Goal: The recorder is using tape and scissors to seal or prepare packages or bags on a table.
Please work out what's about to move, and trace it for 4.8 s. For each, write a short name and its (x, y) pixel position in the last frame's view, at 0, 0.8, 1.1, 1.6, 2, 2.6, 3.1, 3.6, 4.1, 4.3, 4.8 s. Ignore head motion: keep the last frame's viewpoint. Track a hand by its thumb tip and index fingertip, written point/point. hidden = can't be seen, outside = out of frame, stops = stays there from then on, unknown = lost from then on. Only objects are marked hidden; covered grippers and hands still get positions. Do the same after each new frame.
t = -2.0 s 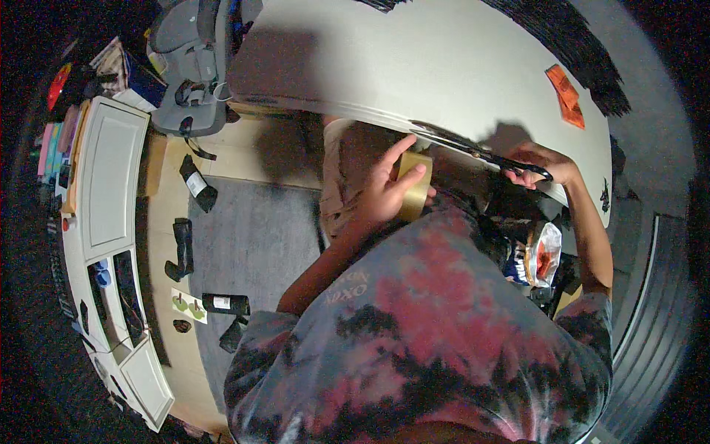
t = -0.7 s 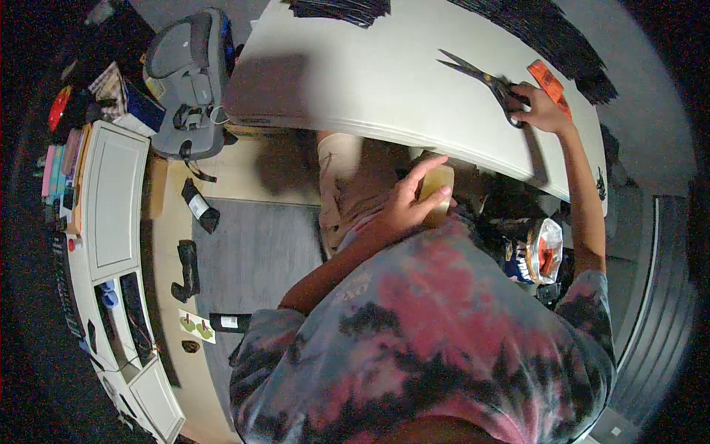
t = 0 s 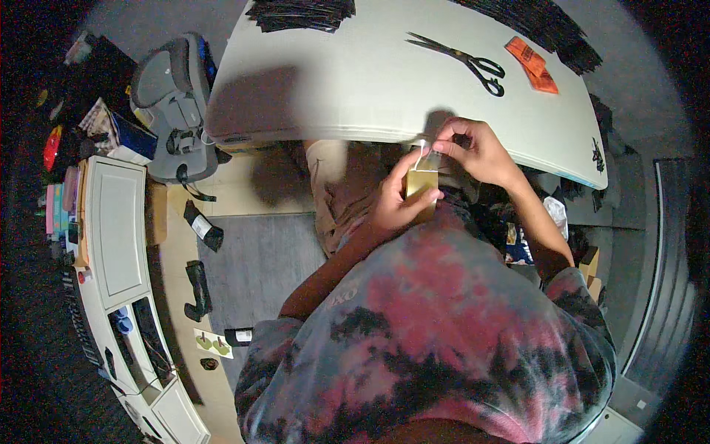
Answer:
black-handled scissors: (464, 58) (464, 58) (464, 58) (464, 58) (464, 58) (464, 58) (464, 58) (464, 58) (467, 60) (465, 57) (477, 78)
left hand: (436, 193)/(426, 153) (432, 196)/(423, 158) (422, 184)/(414, 155) (423, 196)/(418, 163) (420, 193)/(417, 161) (421, 193)/(416, 163) (422, 192)/(417, 161) (420, 192)/(412, 157) stops
right hand: (437, 148)/(441, 147) (447, 137)/(452, 132) (451, 145)/(456, 139) (424, 117)/(433, 118) (420, 116)/(431, 115) (418, 116)/(430, 117) (434, 121)/(444, 112) (437, 174)/(427, 129) (501, 87)/(492, 69) (494, 82)/(494, 67) (503, 119)/(492, 113)

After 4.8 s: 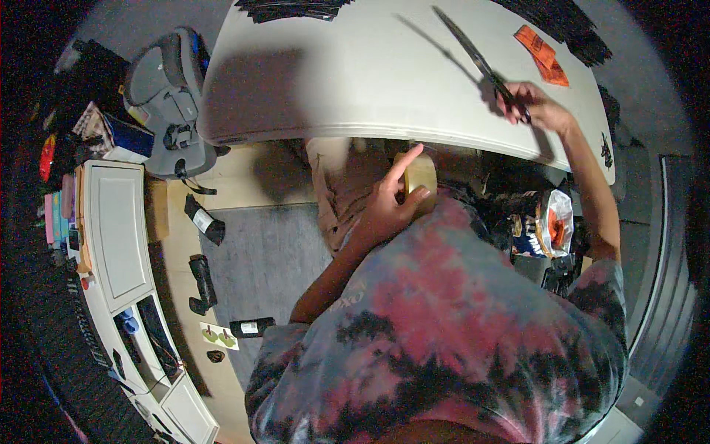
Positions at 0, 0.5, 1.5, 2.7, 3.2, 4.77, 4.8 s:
black-handled scissors: (488, 71) (511, 157) (482, 148) (521, 73) (529, 79) stops
roll of clear yellowish packing tape: (419, 183) (418, 185) (419, 185) (455, 187) (457, 188) (443, 182) (443, 182)
left hand: (428, 190)/(420, 148) (428, 190)/(417, 147) (427, 190)/(415, 145) (460, 192)/(463, 154) (464, 200)/(463, 155) (455, 194)/(446, 142) (455, 195)/(447, 143)
right hand: (515, 114)/(502, 106) (556, 188)/(537, 183) (522, 182)/(513, 169) (533, 104)/(533, 92) (479, 152)/(479, 150) (449, 114)/(460, 112) (449, 115)/(461, 111)

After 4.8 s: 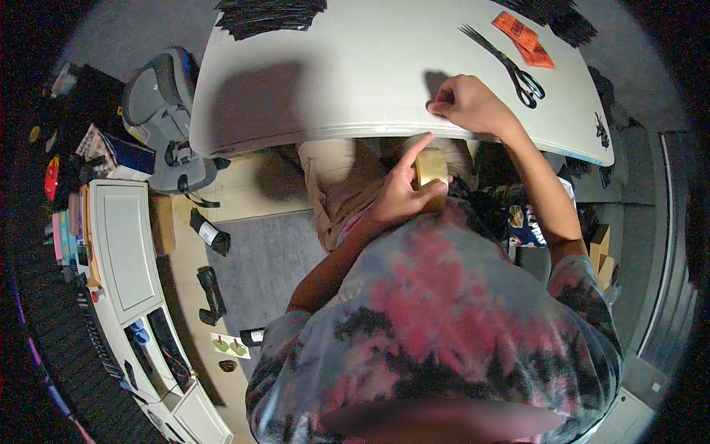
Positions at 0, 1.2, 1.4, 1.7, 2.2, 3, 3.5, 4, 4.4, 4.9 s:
black-handled scissors: (507, 62) (510, 66) (509, 64) (508, 76) (515, 144) (492, 140) (484, 137) (521, 86) (517, 65) (517, 65)
roll of clear yellowish packing tape: (430, 175) (433, 172) (430, 175) (430, 173) (429, 173) (429, 173) (430, 173) (438, 175) (460, 169) (468, 175)
left hand: (444, 187)/(431, 136) (446, 186)/(435, 136) (444, 187)/(432, 136) (445, 189)/(434, 138) (442, 188)/(429, 139) (442, 189)/(430, 139) (442, 190)/(431, 141) (450, 193)/(444, 145) (469, 186)/(466, 138) (478, 192)/(475, 138)
right hand: (430, 108)/(443, 104) (534, 92)/(529, 73) (532, 97)/(528, 82) (531, 118)/(523, 107) (565, 177)/(539, 156) (534, 168)/(519, 157) (527, 169)/(514, 155) (541, 123)/(537, 110) (516, 97)/(514, 87) (479, 152)/(481, 149)

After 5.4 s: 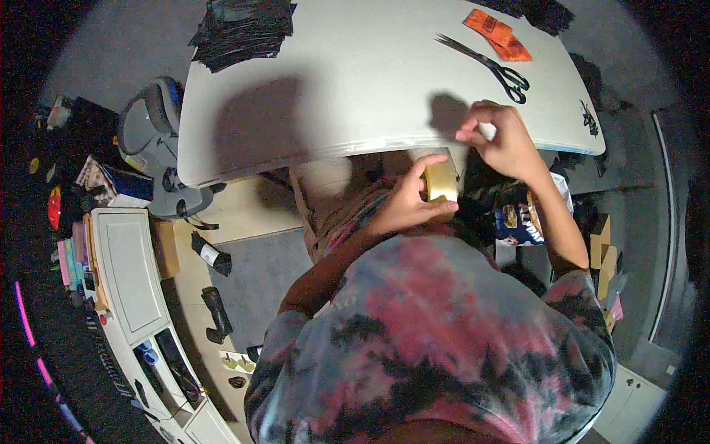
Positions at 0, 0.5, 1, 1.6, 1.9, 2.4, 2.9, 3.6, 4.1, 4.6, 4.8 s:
black-handled scissors: (489, 63) (489, 63) (489, 63) (489, 63) (489, 63) (489, 63) (491, 64) (500, 128) (504, 149) (486, 144) (486, 145)
left hand: (452, 202)/(443, 159) (444, 191)/(432, 149) (444, 193)/(434, 151) (444, 192)/(434, 150) (443, 194)/(432, 155) (441, 192)/(429, 152) (440, 190)/(432, 151) (431, 177)/(435, 154) stops
right hand: (465, 137)/(471, 133) (438, 122)/(446, 121) (441, 122)/(447, 122) (443, 120)/(462, 117) (442, 141)/(444, 110) (433, 174)/(438, 135) (521, 89)/(511, 73) (550, 172)/(523, 136) (550, 174)/(532, 163) (532, 171)/(517, 156) (529, 174)/(516, 157)

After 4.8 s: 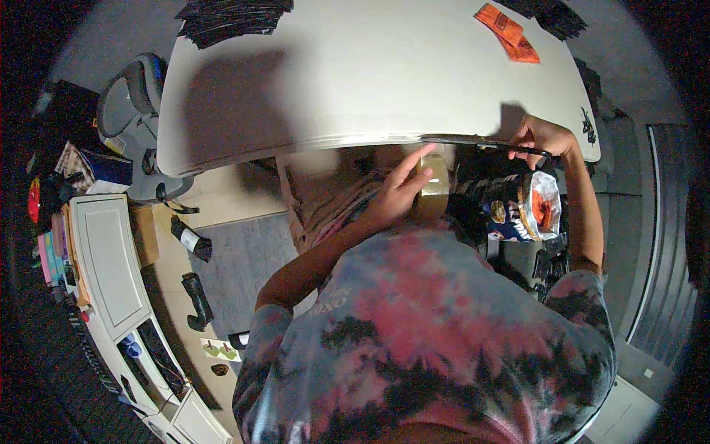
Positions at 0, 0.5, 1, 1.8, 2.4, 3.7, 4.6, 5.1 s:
black-handled scissors: (488, 144) (511, 114) (510, 69) stops
roll of clear yellowish packing tape: (433, 185) (436, 193) (436, 185) (440, 185) (457, 191) stops
left hand: (430, 171)/(433, 148) (437, 181)/(444, 160) (447, 204)/(449, 164) (453, 212)/(444, 164) (469, 214)/(463, 159) (466, 216)/(461, 162) (467, 217)/(458, 181) (465, 217)/(459, 160)
right hand: (527, 177)/(515, 158) (543, 158)/(535, 143) (535, 97)/(530, 82) (470, 170)/(473, 167) (469, 121)/(469, 117) (459, 121)/(471, 116) (447, 173)/(463, 110) (518, 103)/(514, 91)

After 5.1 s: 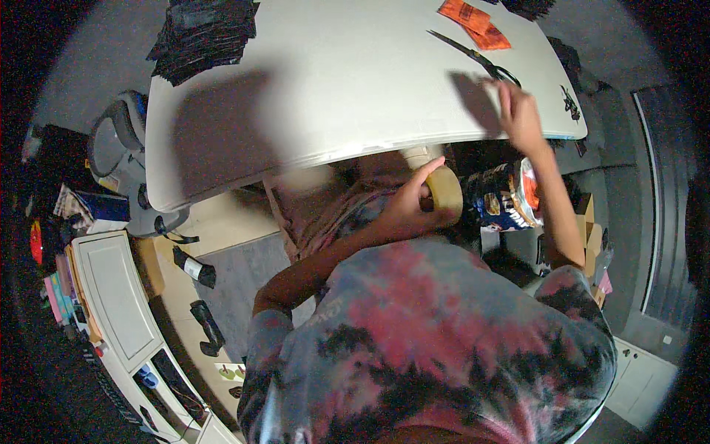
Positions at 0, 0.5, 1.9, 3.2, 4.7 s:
black-handled scissors: (479, 58) (488, 65) (491, 139) (502, 77) (512, 65)
left hand: (452, 216)/(441, 160) (451, 202)/(443, 163) (447, 197)/(437, 155) (449, 205)/(448, 164) (455, 190)/(438, 155)
right hand: (494, 93)/(489, 81) (514, 92)/(506, 78) (536, 160)/(515, 149) (529, 112)/(523, 96) (497, 169)/(503, 166)

